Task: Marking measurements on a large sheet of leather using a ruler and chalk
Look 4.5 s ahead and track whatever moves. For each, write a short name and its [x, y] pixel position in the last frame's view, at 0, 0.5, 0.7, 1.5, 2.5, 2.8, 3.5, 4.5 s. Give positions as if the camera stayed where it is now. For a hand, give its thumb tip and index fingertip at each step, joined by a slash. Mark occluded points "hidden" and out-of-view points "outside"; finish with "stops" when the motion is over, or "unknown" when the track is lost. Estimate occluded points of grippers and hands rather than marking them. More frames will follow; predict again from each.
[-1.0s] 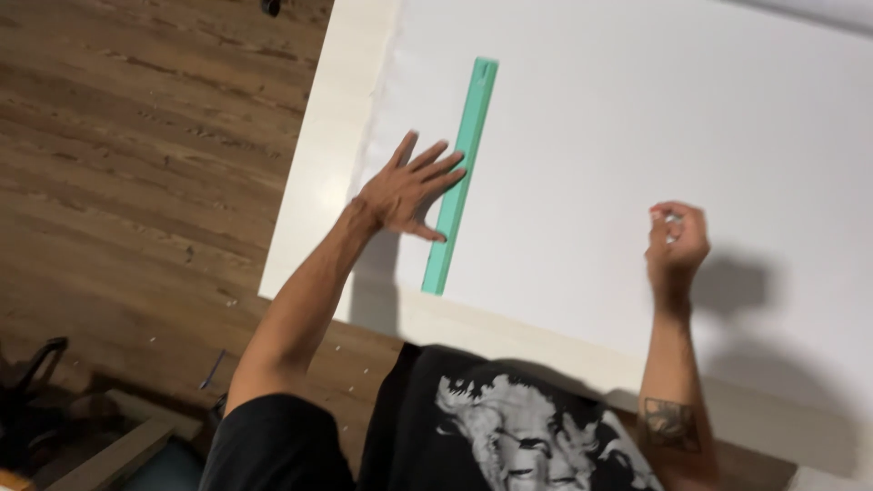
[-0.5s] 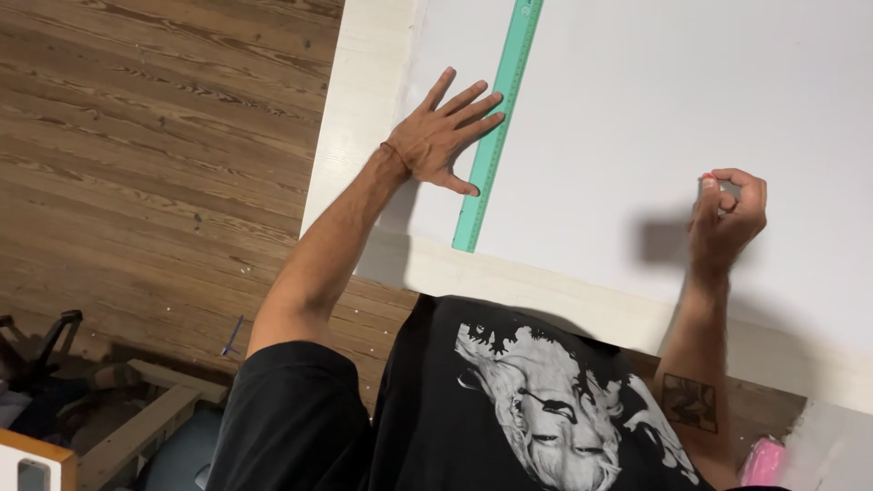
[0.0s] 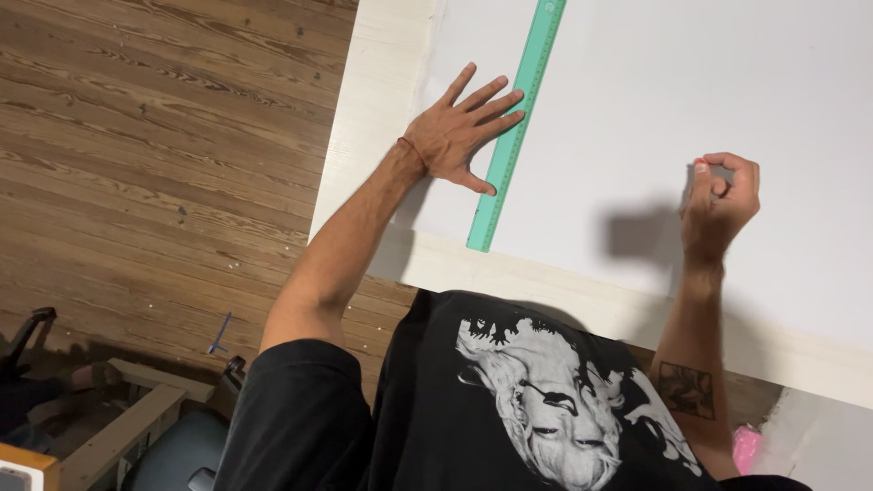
small red chalk piece: [700, 161] [652, 92] [595, 21] outside stops
right hand: [707, 164]/[700, 169] [651, 94]/[658, 88] [599, 24]/[598, 21] outside outside outside stops

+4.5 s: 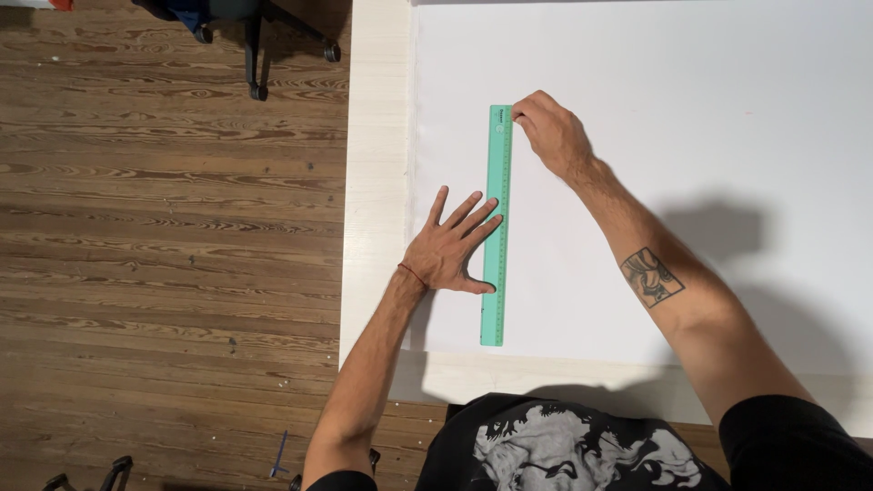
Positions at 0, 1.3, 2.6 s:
small red chalk piece: [514, 119] [512, 106] [594, 132]
right hand: [523, 119]/[513, 119] [516, 113]/[513, 109] [594, 134]/[598, 129]

